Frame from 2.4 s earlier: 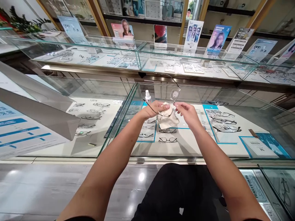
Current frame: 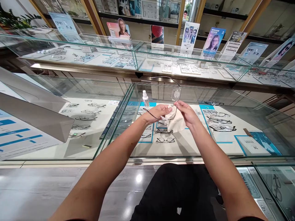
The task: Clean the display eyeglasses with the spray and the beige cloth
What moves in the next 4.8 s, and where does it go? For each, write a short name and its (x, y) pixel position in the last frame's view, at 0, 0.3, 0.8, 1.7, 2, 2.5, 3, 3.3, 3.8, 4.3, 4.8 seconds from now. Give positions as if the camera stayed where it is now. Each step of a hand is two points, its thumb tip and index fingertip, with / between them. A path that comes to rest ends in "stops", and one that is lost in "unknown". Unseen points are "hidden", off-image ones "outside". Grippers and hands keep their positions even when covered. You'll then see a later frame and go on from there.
beige cleaning cloth: (175, 120) (174, 120) (173, 119) (175, 119) (173, 119) (172, 120) (164, 116) (159, 113) (162, 118) (161, 119) (159, 119)
left hand: (174, 109)/(172, 114) (177, 115)/(175, 114) (179, 114)/(175, 113) (179, 115)/(177, 111) (178, 110)/(174, 112) (178, 111)/(173, 113) unknown
right hand: (176, 104)/(177, 105) (176, 105)/(176, 105) (175, 104)/(176, 106) (176, 103)/(176, 104) (176, 103)/(176, 104) (177, 104)/(175, 105) (187, 97)/(185, 97) (184, 100)/(180, 99) (178, 104)/(172, 103) (177, 106)/(171, 106) (177, 106)/(170, 106)

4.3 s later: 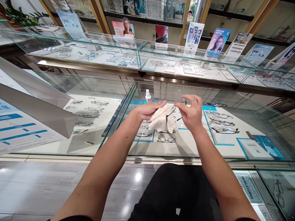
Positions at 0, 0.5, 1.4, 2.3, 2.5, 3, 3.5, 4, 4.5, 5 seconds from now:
black half-rim eyeglasses: (175, 107) (175, 108) (175, 101) (184, 100) (184, 100) (183, 101) (181, 102) stops
beige cleaning cloth: (164, 118) (161, 118) (163, 116) (175, 113) stops
left hand: (168, 102)/(167, 112) (168, 99)/(165, 110) (173, 98)/(169, 109) (178, 107)/(179, 110) (179, 109)/(180, 109) (183, 115)/(183, 113) (180, 107)/(180, 109) (182, 111)/(180, 109) (179, 108)/(179, 111) (178, 105)/(177, 111)
right hand: (180, 106)/(174, 105) (180, 106)/(173, 105) (181, 104)/(178, 98) (185, 100)/(182, 101) (186, 100)/(182, 100) (184, 101)/(182, 102) (180, 103)/(179, 106) stops

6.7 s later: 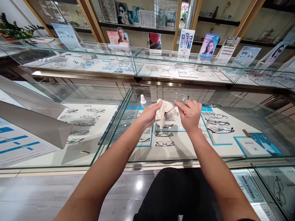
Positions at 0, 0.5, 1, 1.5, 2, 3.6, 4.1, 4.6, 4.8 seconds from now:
black half-rim eyeglasses: (175, 106) (168, 112) (166, 112) (164, 115) (166, 114) (171, 107) (186, 97) stops
beige cleaning cloth: (165, 113) (166, 111) (166, 112) (163, 112) (163, 115) (162, 111) (162, 115) (162, 118) (162, 118)
left hand: (164, 101)/(167, 107) (167, 106)/(166, 111) (168, 106)/(167, 108) (168, 106)/(167, 110) (169, 112)/(167, 109) (160, 101)/(162, 103) (163, 105)/(162, 109) (167, 108)/(168, 103) (169, 109)/(170, 103)
right hand: (179, 105)/(174, 102) (171, 110)/(171, 110) (168, 111)/(169, 113) (167, 116)/(167, 118) (169, 115)/(168, 116) (175, 107)/(175, 108) (188, 99)/(186, 98) (190, 98)/(189, 97) (189, 98)/(189, 97)

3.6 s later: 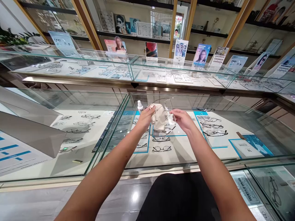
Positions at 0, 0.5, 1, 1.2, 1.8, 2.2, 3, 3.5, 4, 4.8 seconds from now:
black half-rim eyeglasses: (168, 112) (181, 102) (184, 101) (183, 102) (178, 103) (179, 105) (170, 99) (170, 103) (169, 100) (172, 51)
beige cleaning cloth: (159, 117) (159, 120) (157, 123) stops
left hand: (157, 107)/(158, 108) (160, 110)/(159, 115) (164, 113)/(164, 108) (165, 114)/(166, 108) (159, 108)/(160, 109) (167, 116)/(166, 112) (159, 110)/(160, 110) (156, 107)/(157, 108) (152, 99)/(153, 99) (125, 40)/(124, 32)
right hand: (172, 112)/(171, 113) (183, 104)/(182, 103) (185, 103)/(184, 102) (184, 103)/(184, 102) (180, 105)/(180, 104) (180, 104)/(180, 105) (179, 105)/(176, 106) (187, 102)/(184, 96) (187, 97)/(183, 95) (213, 58)/(213, 48)

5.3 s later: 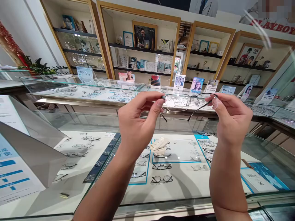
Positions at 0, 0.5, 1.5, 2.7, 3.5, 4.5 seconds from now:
black half-rim eyeglasses: (190, 101) (194, 103) (186, 100) (191, 103) (190, 99) (187, 106)
left hand: (165, 103)/(165, 97) (169, 109)/(169, 103) (158, 97)/(158, 94) (163, 107)/(165, 100) (159, 98)/(159, 94) (174, 105)/(172, 104)
right hand: (215, 100)/(214, 95) (213, 100)/(210, 95) (218, 102)/(213, 97) (213, 98)/(209, 91) (213, 99)/(213, 91) (206, 109)/(203, 106)

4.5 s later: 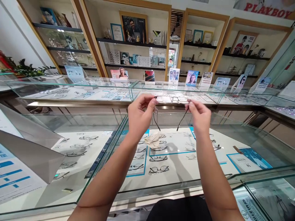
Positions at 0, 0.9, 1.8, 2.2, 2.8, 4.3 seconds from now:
black half-rim eyeglasses: (171, 100) (166, 121) (163, 123) (162, 123) (160, 123) (160, 128)
left hand: (157, 100)/(156, 99) (154, 126)/(155, 124) (153, 124)/(154, 122) (151, 123)/(153, 122) (151, 121)/(149, 120) (159, 128)/(158, 131)
right hand: (190, 102)/(189, 100) (178, 117)/(175, 115) (176, 119)/(174, 118) (175, 118)/(173, 119) (170, 123)/(169, 124) (163, 129)/(163, 118)

